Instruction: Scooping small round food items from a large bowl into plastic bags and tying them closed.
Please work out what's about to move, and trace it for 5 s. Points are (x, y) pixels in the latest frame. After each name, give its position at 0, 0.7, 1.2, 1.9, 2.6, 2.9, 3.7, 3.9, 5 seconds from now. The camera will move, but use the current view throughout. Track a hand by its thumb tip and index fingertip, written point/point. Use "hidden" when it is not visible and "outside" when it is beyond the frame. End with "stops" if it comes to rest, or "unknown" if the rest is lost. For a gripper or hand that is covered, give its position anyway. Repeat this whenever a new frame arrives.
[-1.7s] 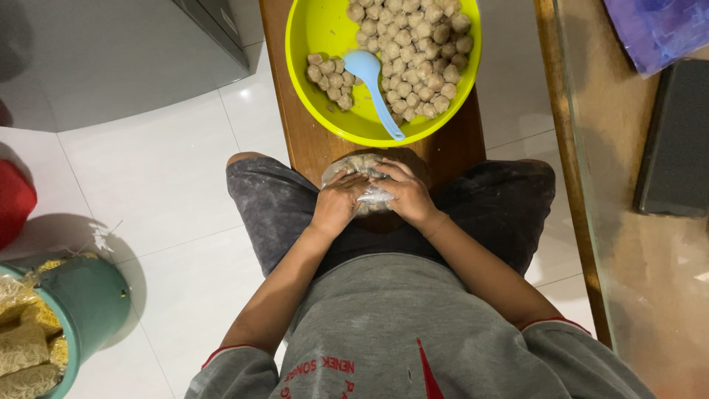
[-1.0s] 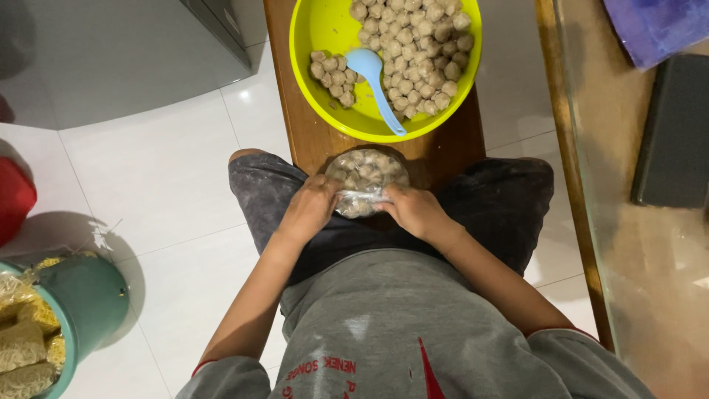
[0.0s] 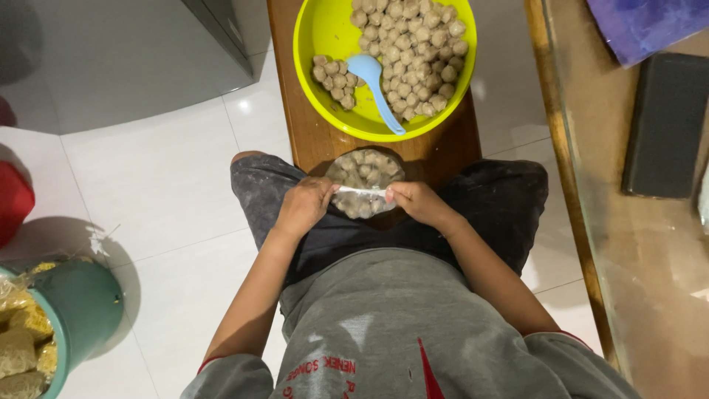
left hand: (337, 186)/(326, 198) (363, 185)/(365, 175) (375, 190)/(372, 170) (374, 186)/(373, 180) (365, 183)/(364, 185) (368, 180)/(364, 181) (362, 184)/(364, 183) (360, 184)/(360, 184) (327, 170)/(330, 159)
right hand: (391, 190)/(396, 203) (390, 188)/(381, 183) (386, 188)/(380, 176) (377, 179)/(375, 179) (368, 183)/(363, 178) (360, 191)/(366, 184) (362, 197)/(373, 191) (368, 193)/(380, 200) (382, 215)/(383, 168)

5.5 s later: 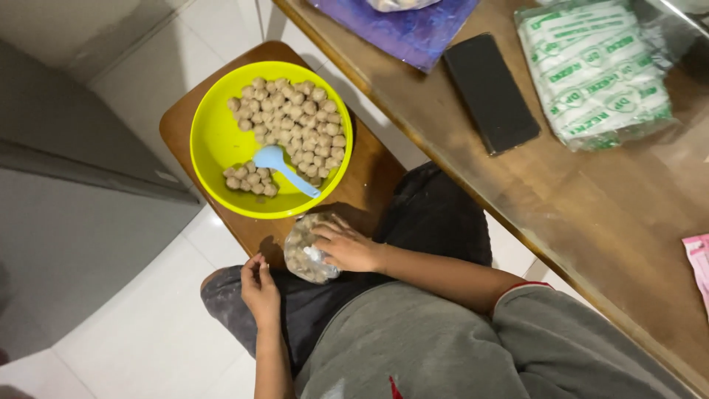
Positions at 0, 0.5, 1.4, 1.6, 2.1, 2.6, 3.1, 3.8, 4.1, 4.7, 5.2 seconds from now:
clear plastic bag full of meatballs: (312, 247) (313, 252) hidden hidden outside stops
left hand: (259, 263)/(257, 255) (260, 265)/(260, 258) (261, 268)/(260, 260) (261, 269)/(261, 261) (265, 267)/(265, 260) (267, 268)/(266, 260) (273, 240)/(272, 231) (307, 224)/(309, 216) (309, 231)/(311, 223) stops

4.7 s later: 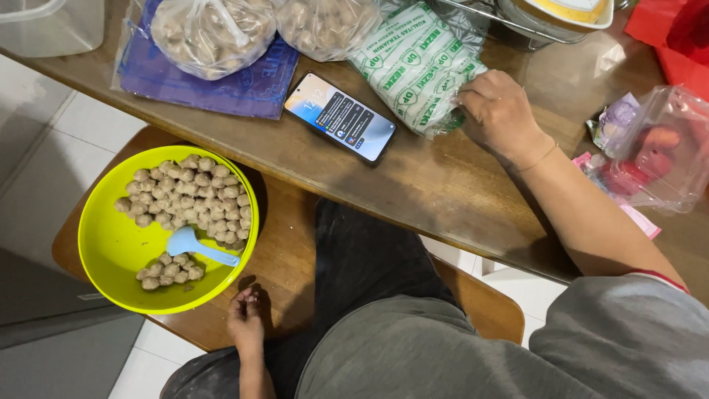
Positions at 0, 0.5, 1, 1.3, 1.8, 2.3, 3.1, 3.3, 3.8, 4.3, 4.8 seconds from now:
thin clear plastic bag: hidden hidden hidden hidden hidden hidden hidden hidden (220, 322) (255, 324) (200, 299)
left hand: (250, 298)/(249, 289) (249, 298)/(249, 289) (249, 298)/(248, 289) (248, 297)/(248, 290) (248, 298)/(248, 290) (247, 298)/(247, 290) (241, 298)/(242, 292) (242, 299)/(241, 291) (258, 324)/(233, 285) (273, 272)/(294, 279) (615, 111)/(603, 134)
right hand: (453, 98)/(459, 101) (464, 100)/(454, 101) (466, 103)/(460, 101) (480, 105)/(456, 95) (469, 100)/(457, 99) (462, 110)/(459, 97) unknown

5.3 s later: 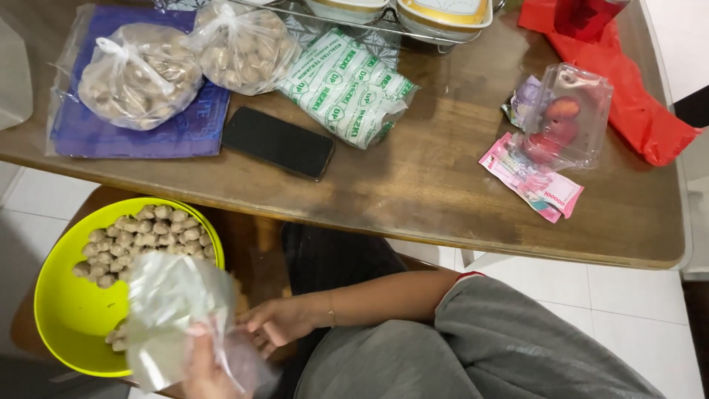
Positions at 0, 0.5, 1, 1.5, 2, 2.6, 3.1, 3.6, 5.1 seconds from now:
thin clear plastic bag: (186, 321) (153, 333) (217, 328) (230, 362) outside outside outside outside outside
light blue plastic spoon: (167, 299) (167, 299) (167, 299) (167, 299) (167, 299) (167, 299) (167, 299) (167, 299) (248, 289)
right hand: (243, 332)/(232, 335) (243, 313)/(233, 315) (223, 319)/(225, 314) (219, 365)/(214, 360) (201, 363)/(211, 348) (206, 353)/(192, 369) (199, 373)/(197, 368) outside (259, 294)/(247, 287)

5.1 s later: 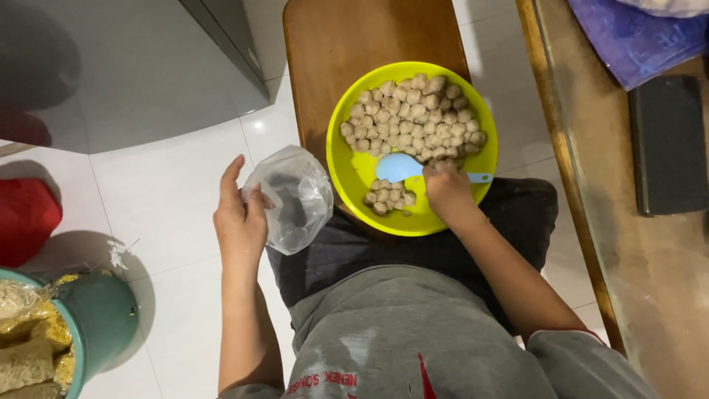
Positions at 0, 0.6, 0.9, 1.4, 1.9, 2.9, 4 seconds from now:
thin clear plastic bag: (290, 199) (291, 179) stops
light blue plastic spoon: (415, 170) (434, 178) (417, 189) (406, 172) (414, 144) (431, 131) (401, 159)
left hand: (251, 192)/(238, 161) (271, 186)/(285, 168) (339, 169)/(330, 167) stops
right hand: (427, 187)/(430, 174) (457, 196)/(445, 184) (437, 213)/(421, 186) (414, 180)/(414, 178) (436, 167)/(434, 170) (448, 157)/(441, 134) (426, 175)/(408, 155)

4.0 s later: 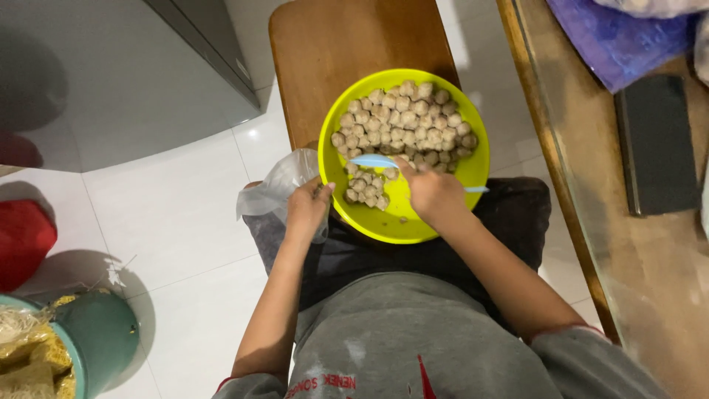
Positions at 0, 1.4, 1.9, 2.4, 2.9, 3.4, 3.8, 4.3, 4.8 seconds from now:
thin clear plastic bag: (282, 188) (281, 184) (281, 184) (277, 184) (292, 220) (302, 222) (300, 231) (304, 214) (314, 226)
light blue plastic spoon: (393, 165) (406, 186) (406, 184) (415, 208) (418, 210) (405, 205) (359, 223) (355, 218) (411, 166)
left hand: (334, 177)/(322, 174) (329, 174)/(319, 171) (332, 175)/(321, 171) (319, 192)/(309, 178) (278, 201)/(280, 209) (277, 196)/(282, 198) (283, 197)/(287, 199) (336, 209)/(342, 210) (279, 207)/(295, 197)
right hand: (419, 180)/(400, 161) (425, 195)/(414, 183) (425, 194)/(411, 184) (428, 210)/(422, 204) (433, 213)/(426, 210) (422, 212)/(413, 214) (385, 223)/(365, 218) (363, 223)/(356, 219) (434, 192)/(425, 180)

